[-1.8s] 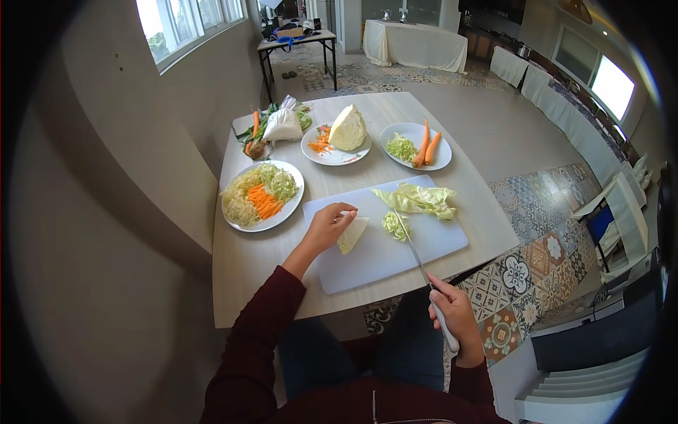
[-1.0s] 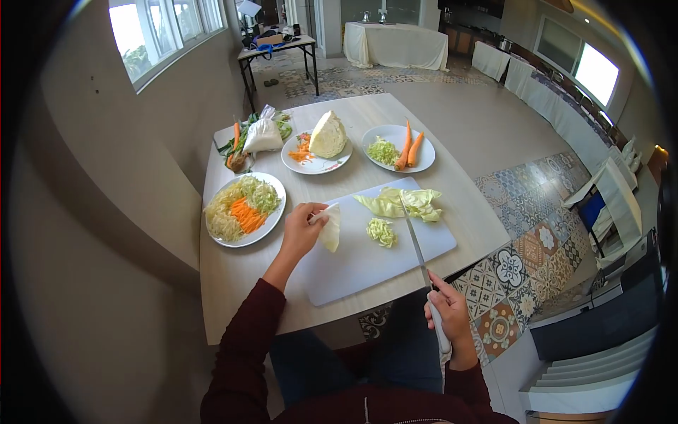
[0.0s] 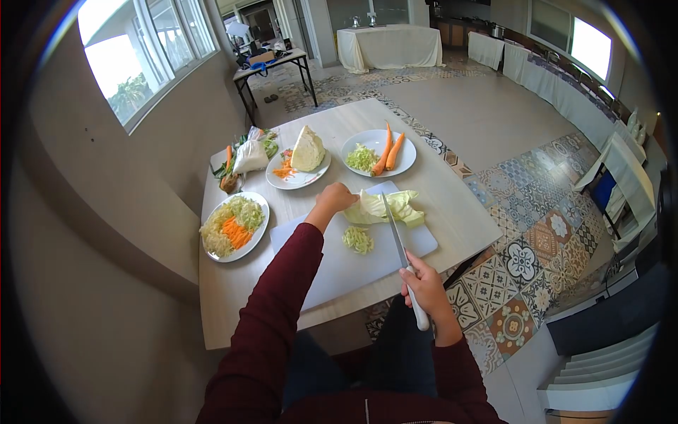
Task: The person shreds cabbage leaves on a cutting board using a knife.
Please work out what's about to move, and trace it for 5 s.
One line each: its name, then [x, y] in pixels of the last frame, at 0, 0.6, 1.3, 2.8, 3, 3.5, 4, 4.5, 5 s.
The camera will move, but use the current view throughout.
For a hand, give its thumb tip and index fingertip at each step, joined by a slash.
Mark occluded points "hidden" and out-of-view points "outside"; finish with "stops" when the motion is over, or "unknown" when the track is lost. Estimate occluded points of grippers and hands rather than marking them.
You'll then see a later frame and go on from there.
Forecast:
white-handled kitchen knife: [404, 258] [409, 274] [408, 270] [369, 291] [370, 291] [371, 289] [369, 294] [377, 301] [361, 289]
large light green cabbage leaf: [392, 206] [394, 195] [333, 192] [340, 258] [338, 266] [340, 268] stops
left hand: [358, 196]/[348, 198] [372, 165]/[368, 166] [294, 190]/[299, 193] [323, 278]/[324, 257] [319, 281]/[322, 262] [314, 271]/[320, 260] stops
right hand: [400, 272]/[403, 252] [404, 284]/[406, 263] [407, 283]/[408, 263] [374, 314]/[375, 293] [377, 316]/[378, 295] [388, 321]/[383, 293] [386, 329]/[382, 299] [392, 325]/[391, 301] [378, 322]/[374, 295]

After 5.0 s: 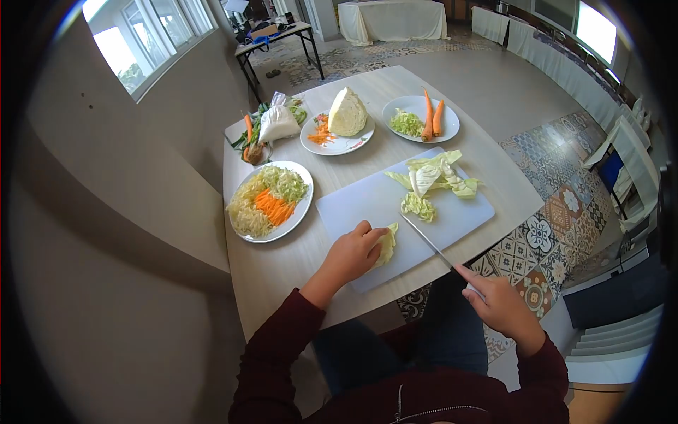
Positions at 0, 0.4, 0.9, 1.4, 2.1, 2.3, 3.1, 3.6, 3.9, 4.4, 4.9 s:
white-handled kitchen knife: [445, 260] [436, 265] [418, 246] [431, 263] [440, 265] [439, 265] [431, 269] [432, 269] [431, 267] [411, 245] [430, 266]
right hand: [466, 293]/[459, 265] [459, 298]/[451, 271] [437, 271]/[429, 246] [451, 294]/[444, 265] [461, 299]/[454, 272] [462, 299]/[454, 272] [454, 306]/[447, 276] [453, 305]/[446, 275] [454, 303]/[446, 273] [430, 277]/[422, 249] [452, 302]/[444, 273]

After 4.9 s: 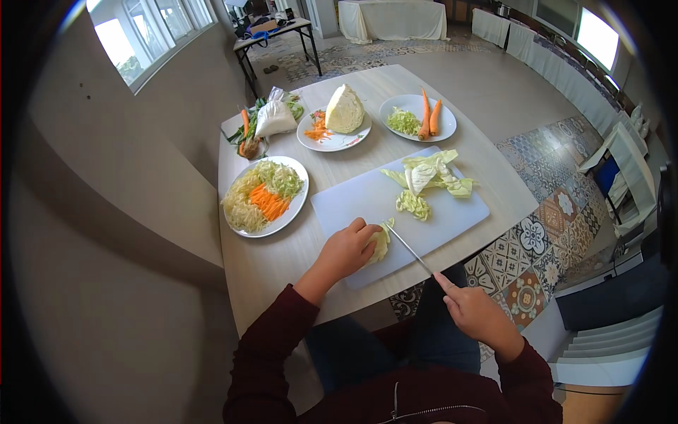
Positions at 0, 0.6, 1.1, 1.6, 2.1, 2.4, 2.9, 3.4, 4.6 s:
white-handled kitchen knife: [424, 264] [425, 259] [424, 266] [423, 267] [426, 270] [422, 265] [407, 249] [421, 265] [420, 263]
right hand: [446, 301]/[438, 271] [443, 293]/[435, 264] [443, 299]/[435, 269] [444, 300]/[435, 270] [450, 302]/[442, 272] [445, 294]/[436, 265] [427, 282]/[418, 252] [440, 299]/[432, 270] [439, 298]/[431, 266]

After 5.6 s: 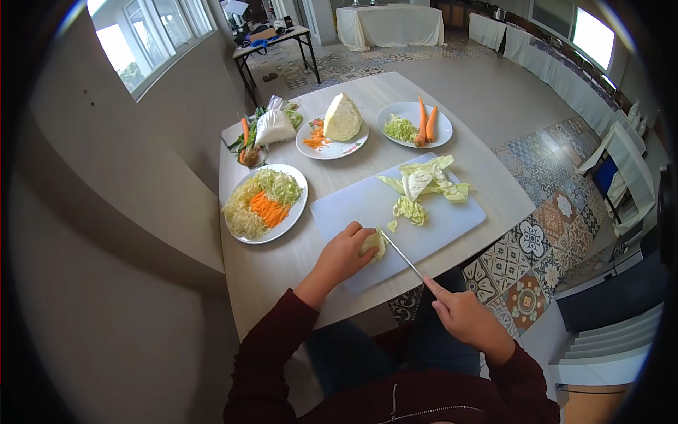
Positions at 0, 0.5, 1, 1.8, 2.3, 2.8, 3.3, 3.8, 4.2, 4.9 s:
white-handled kitchen knife: [416, 272] [414, 267] [402, 257] [414, 270] [426, 271] [417, 273] [416, 272] [419, 274] [401, 254] [416, 275]
right hand: [435, 305]/[427, 275] [432, 297]/[425, 268] [418, 288]/[413, 259] [432, 304]/[426, 275] [442, 305]/[435, 276] [436, 308]/[428, 277] [436, 305]/[428, 277] [441, 307]/[432, 279] [419, 284]/[410, 257] [435, 310]/[428, 281]

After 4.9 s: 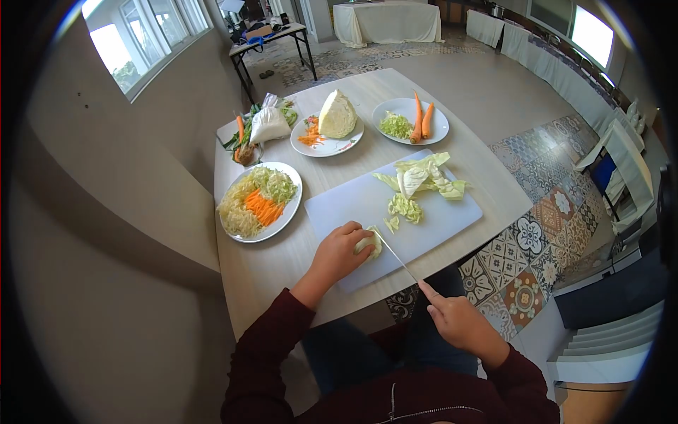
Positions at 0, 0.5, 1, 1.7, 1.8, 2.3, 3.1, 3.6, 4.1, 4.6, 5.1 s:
white-handled kitchen knife: [411, 273] [410, 272] [419, 265] [420, 267] [420, 267] [415, 271] [408, 269] [400, 261] [390, 251] [408, 269] [419, 266]
right hand: [430, 309]/[424, 280] [428, 307]/[422, 278] [436, 299]/[429, 270] [438, 299]/[430, 269] [438, 300]/[431, 269] [433, 302]/[426, 272] [425, 302]/[417, 274] [416, 293]/[409, 266] [404, 281]/[398, 255] [426, 303]/[418, 275] [436, 298]/[428, 269]

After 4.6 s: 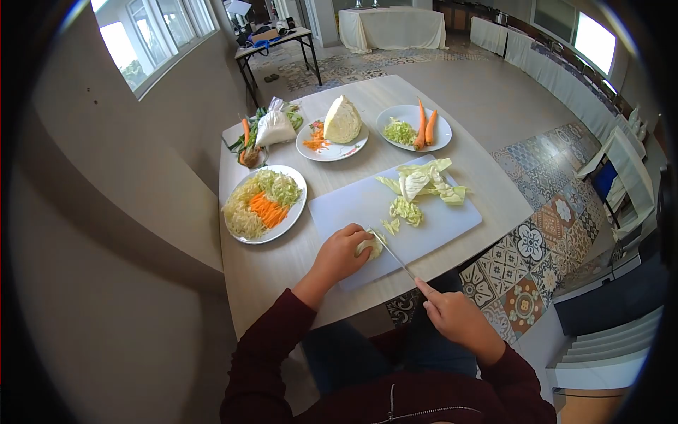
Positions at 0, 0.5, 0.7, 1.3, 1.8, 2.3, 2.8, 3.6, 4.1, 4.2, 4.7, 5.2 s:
white-handled kitchen knife: [409, 272] [420, 269] [420, 269] [410, 272] [412, 274] [396, 254] [409, 274] [419, 273] [400, 266] [398, 265] [413, 267] [410, 270]
left hand: [367, 250]/[371, 240] [370, 250]/[369, 240] [371, 248]/[370, 241] [370, 249]/[371, 241] [370, 248]/[372, 241] [371, 248]/[373, 241] [370, 247]/[373, 240] [368, 247]/[363, 241] [363, 248]/[356, 242] [363, 248]/[356, 242] [374, 247]/[369, 240] [374, 247]/[371, 243]
right hand: [426, 305]/[419, 278] [436, 300]/[429, 272] [436, 301]/[429, 273] [427, 304]/[420, 275] [430, 306]/[422, 278] [415, 285]/[407, 259] [426, 305]/[418, 277] [437, 304]/[429, 278] [418, 298]/[412, 271] [415, 296]/[410, 269] [430, 299]/[425, 273] [429, 302]/[420, 275]

